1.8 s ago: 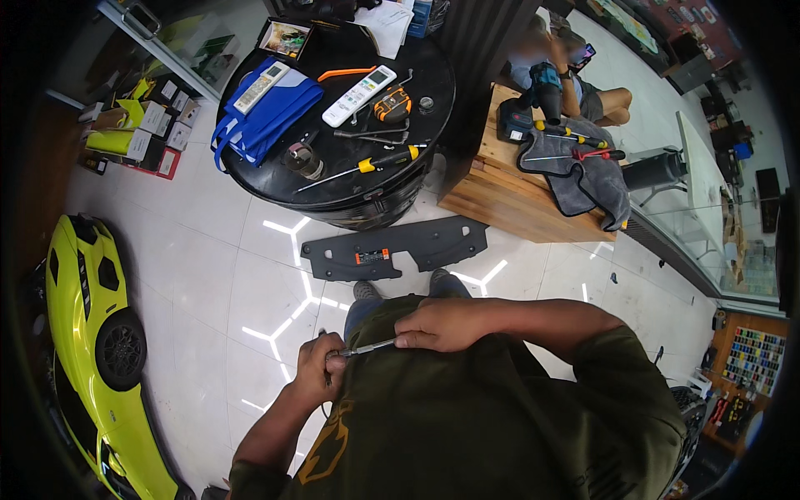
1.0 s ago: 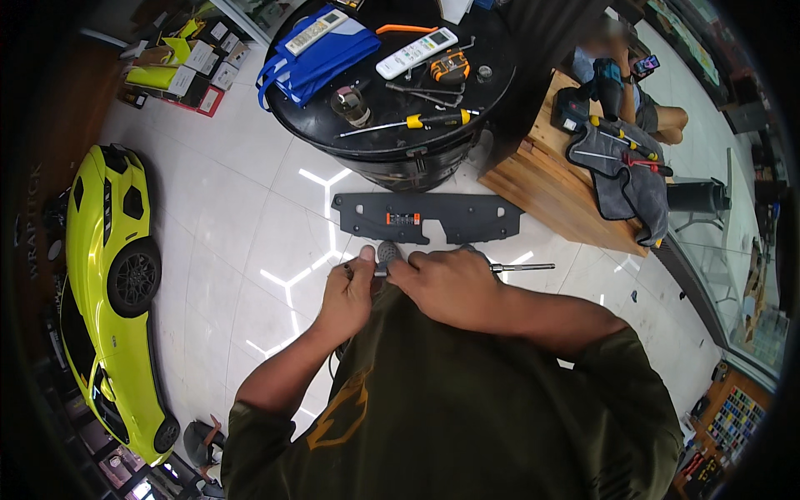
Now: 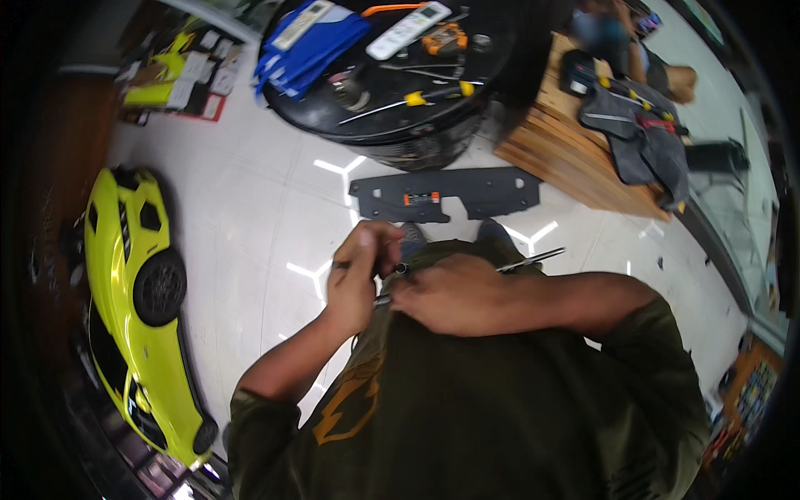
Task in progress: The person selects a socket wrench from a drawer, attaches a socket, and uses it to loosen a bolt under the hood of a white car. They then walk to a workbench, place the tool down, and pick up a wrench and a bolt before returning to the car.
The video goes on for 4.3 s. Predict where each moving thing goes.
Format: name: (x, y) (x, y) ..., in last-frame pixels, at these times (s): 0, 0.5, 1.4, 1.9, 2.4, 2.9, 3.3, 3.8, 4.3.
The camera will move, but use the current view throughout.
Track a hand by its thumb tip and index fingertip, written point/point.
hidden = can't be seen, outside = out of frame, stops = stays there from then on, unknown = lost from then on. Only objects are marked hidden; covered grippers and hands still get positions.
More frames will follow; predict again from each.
long chrome socket extension bar: (472, 275) (624, 103) (571, 108) (546, 125) (506, 141) (492, 189) (483, 192) (528, 356) (521, 391)
black extension with swivel socket: (362, 266) (412, 211) (449, 204) (431, 226) (411, 231) (371, 224) (360, 234) (436, 302) (460, 334)
left hand: (354, 229)/(391, 239) (411, 204)/(420, 204) (449, 209)/(462, 198) (443, 223)/(456, 203) (421, 228)/(427, 222) (431, 231)/(426, 222) (412, 236)/(408, 230) (463, 319)/(458, 309) (484, 330)/(484, 335)
right hand: (404, 306)/(413, 297) (660, 58)/(623, 61) (652, 47)/(624, 35) (627, 55)/(596, 46) (570, 75)/(537, 74) (605, 139)/(569, 136) (560, 165)/(527, 163) (573, 376)/(563, 367) (551, 395)/(545, 389)

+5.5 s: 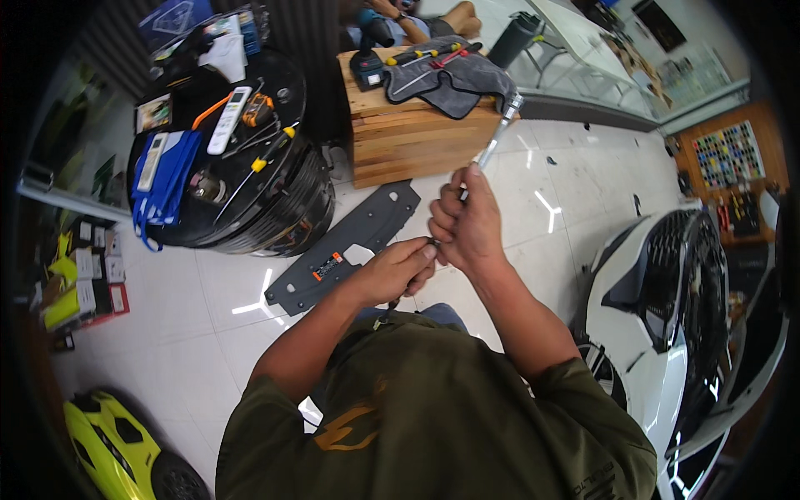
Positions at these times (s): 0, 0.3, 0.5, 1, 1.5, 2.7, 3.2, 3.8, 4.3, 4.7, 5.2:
long chrome socket extension bar: (475, 172) (441, 161) (416, 148) (448, 166) (448, 157) (448, 148) (582, 213) (667, 357) (719, 365) (727, 359) (713, 375)
black extension with swivel socket: (412, 272) (384, 264) (368, 266) (391, 242) (391, 236) (367, 231) (503, 260) (636, 348) (700, 348) (713, 360) (705, 377)
left hand: (433, 247)/(435, 268) (409, 240)/(404, 257) (394, 229)/(392, 251) (414, 223)/(411, 233) (416, 218)/(407, 237) (401, 215)/(382, 235) (538, 242)/(516, 255) (644, 355)/(633, 359) (704, 354)/(699, 357) (720, 362)/(717, 365) (710, 379)/(706, 380)
right hand: (477, 167)/(459, 187) (433, 161)/(415, 181) (410, 152)/(391, 165) (411, 194)/(410, 191) (416, 190)/(411, 182) (486, 88)/(485, 85) (579, 228)/(567, 217) (667, 355)/(662, 353) (719, 363)/(720, 365) (713, 387)/(711, 389) (713, 391)/(712, 388)

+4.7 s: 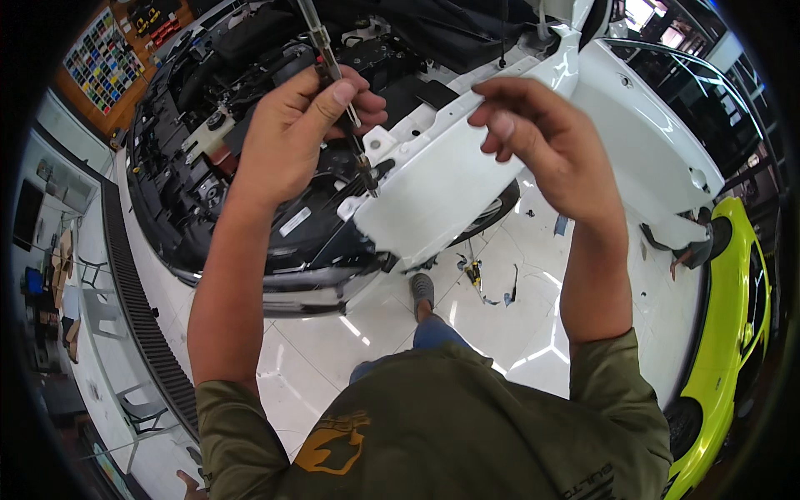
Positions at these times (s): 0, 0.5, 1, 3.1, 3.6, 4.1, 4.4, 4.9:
long chrome socket extension bar: (320, 40) (381, 29) (399, 44) hidden hidden hidden (453, 49) (381, 139)
black extension with swivel socket: (352, 137) (400, 70) (402, 79) (440, 149) (438, 125) (392, 94) (368, 88) (333, 132)
left hand: (345, 85)/(362, 86) (399, 41)/(402, 48) (407, 66)/(412, 72) (428, 153)/(421, 161) (432, 127)/(430, 139) (396, 78)/(400, 89) (349, 60)/(360, 67) (319, 143)/(319, 141)
right hand: (495, 126)/(483, 100) (434, 12)/(421, 12) (422, 10)/(415, 17) unknown

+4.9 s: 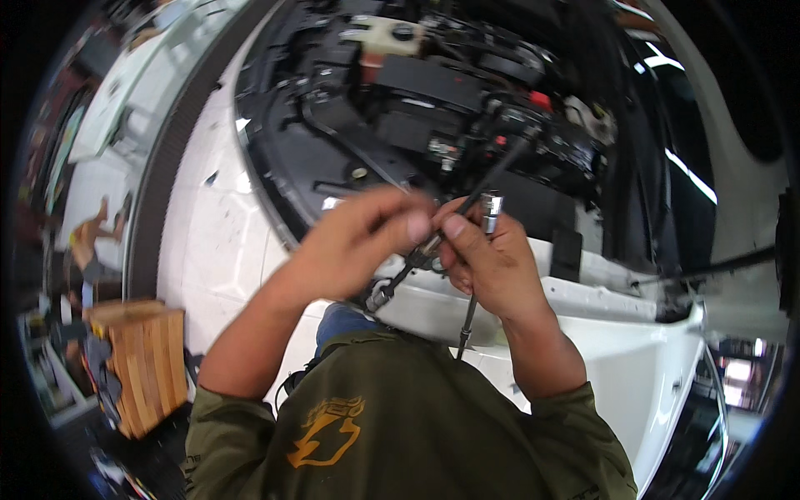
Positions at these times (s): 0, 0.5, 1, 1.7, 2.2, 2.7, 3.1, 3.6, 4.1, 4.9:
long chrome socket extension bar: (476, 285) (279, 413) (162, 482) (125, 454) (129, 466) outside outside (150, 488) (145, 492) outside
black extension with swivel socket: (452, 219) (224, 384) (140, 472) (119, 459) (128, 476) outside outside (143, 490) (138, 492) outside
left hand: (425, 219)/(433, 203) (252, 396)/(242, 381) (167, 483)/(160, 473) (142, 476)/(140, 465) (145, 486)/(141, 477) outside outside (158, 494)/(158, 490) (152, 497)/(155, 494) outside
right hand: (444, 220)/(432, 231) (227, 374)/(238, 376) (135, 468)/(144, 467) (109, 449)/(117, 453) (116, 463)/(124, 470) (137, 498)/outside outside (135, 482)/(139, 483) (125, 482)/(130, 484) outside

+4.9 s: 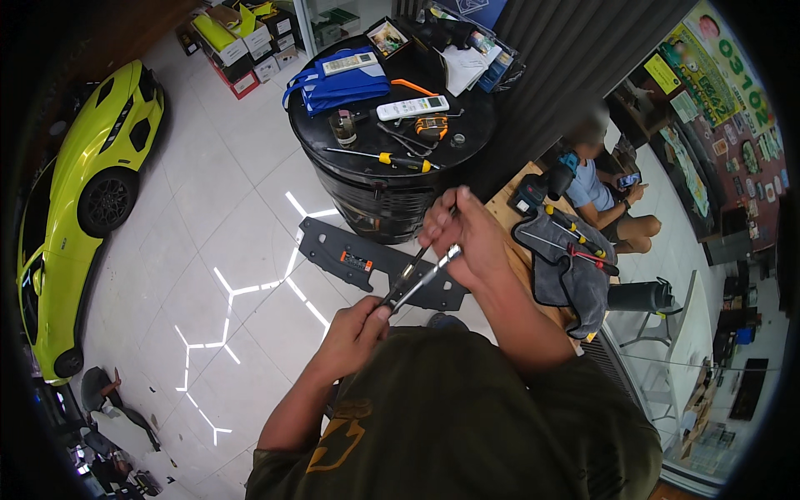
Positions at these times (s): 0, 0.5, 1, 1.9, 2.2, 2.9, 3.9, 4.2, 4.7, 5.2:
long chrome socket extension bar: (406, 295) (328, 346) (281, 297) (289, 288) (293, 315) (295, 320) (324, 216) (317, 258) (298, 288) (287, 306)
black extension with swivel socket: (416, 259) (422, 335) (489, 274) (474, 154) (470, 134) (460, 127) stops
chrome L-shaped socket wrench: (431, 117) (431, 117) (431, 117) (431, 117) (431, 117) (431, 117) (376, 236) (395, 254) (369, 250) (348, 256)
left hand: (388, 311)/(388, 313) (360, 364)/(337, 353) (258, 293)/(252, 300) (290, 303)/(290, 282) (303, 317)/(298, 313) (297, 320)/(299, 313) (332, 232)/(342, 216) (339, 250)/(345, 233) (292, 256)/(307, 263) (273, 284)/(295, 285)
right hand: (462, 190)/(450, 205) (434, 343)/(445, 328) (517, 290)/(518, 281) (471, 156)/(469, 160) (474, 142)/(477, 143) (454, 125)/(451, 120) (437, 253)/(423, 242) (458, 269)/(450, 250) (449, 250)/(430, 233) (421, 243)/(399, 234)

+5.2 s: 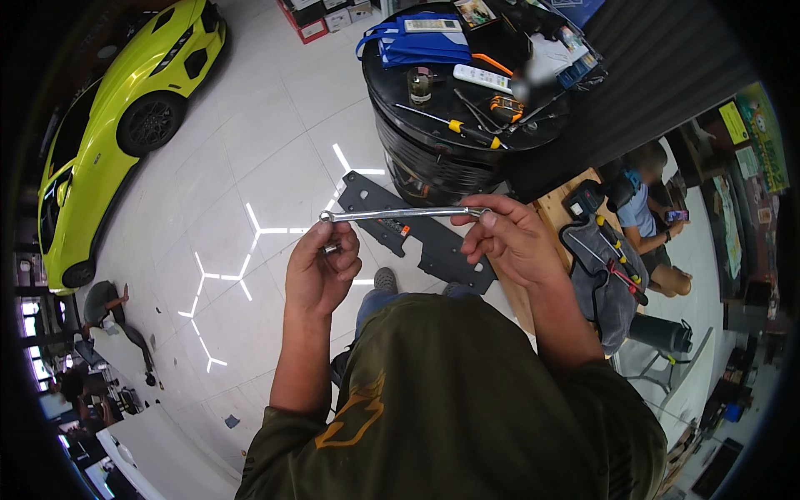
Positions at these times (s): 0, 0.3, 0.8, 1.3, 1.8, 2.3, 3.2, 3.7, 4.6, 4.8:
long chrome socket extension bar: (330, 249) (341, 245) (348, 236) (377, 246) (372, 250) (374, 261) (377, 274) (364, 277) (341, 245) (374, 210)
chrome L-shaped socket wrench: (402, 212) (412, 212) (400, 222) (422, 224) (423, 222) (404, 230) (498, 127) (477, 113) (461, 99) (461, 99)
dark metal wrench: (478, 111) (478, 111) (478, 111) (478, 111) (478, 111) (478, 111) (478, 111) (478, 111) (487, 103) (530, 135)
left hand: (321, 222)/(344, 228) (328, 220)/(351, 225) (338, 210)/(348, 214) (372, 226)/(379, 221) (369, 225)/(378, 218) (357, 231)/(358, 212) (384, 268)/(387, 267) (362, 274)/(368, 267) (346, 246)/(347, 238) (374, 208)/(375, 205)
right hand: (487, 215)/(466, 201) (493, 219)/(473, 205) (478, 252)/(457, 226) (509, 239)/(488, 221) (504, 237)/(489, 213) (488, 228)/(477, 204) (522, 143)/(523, 142) (500, 130)/(496, 123) (491, 97)/(492, 96) (552, 127)/(547, 122)

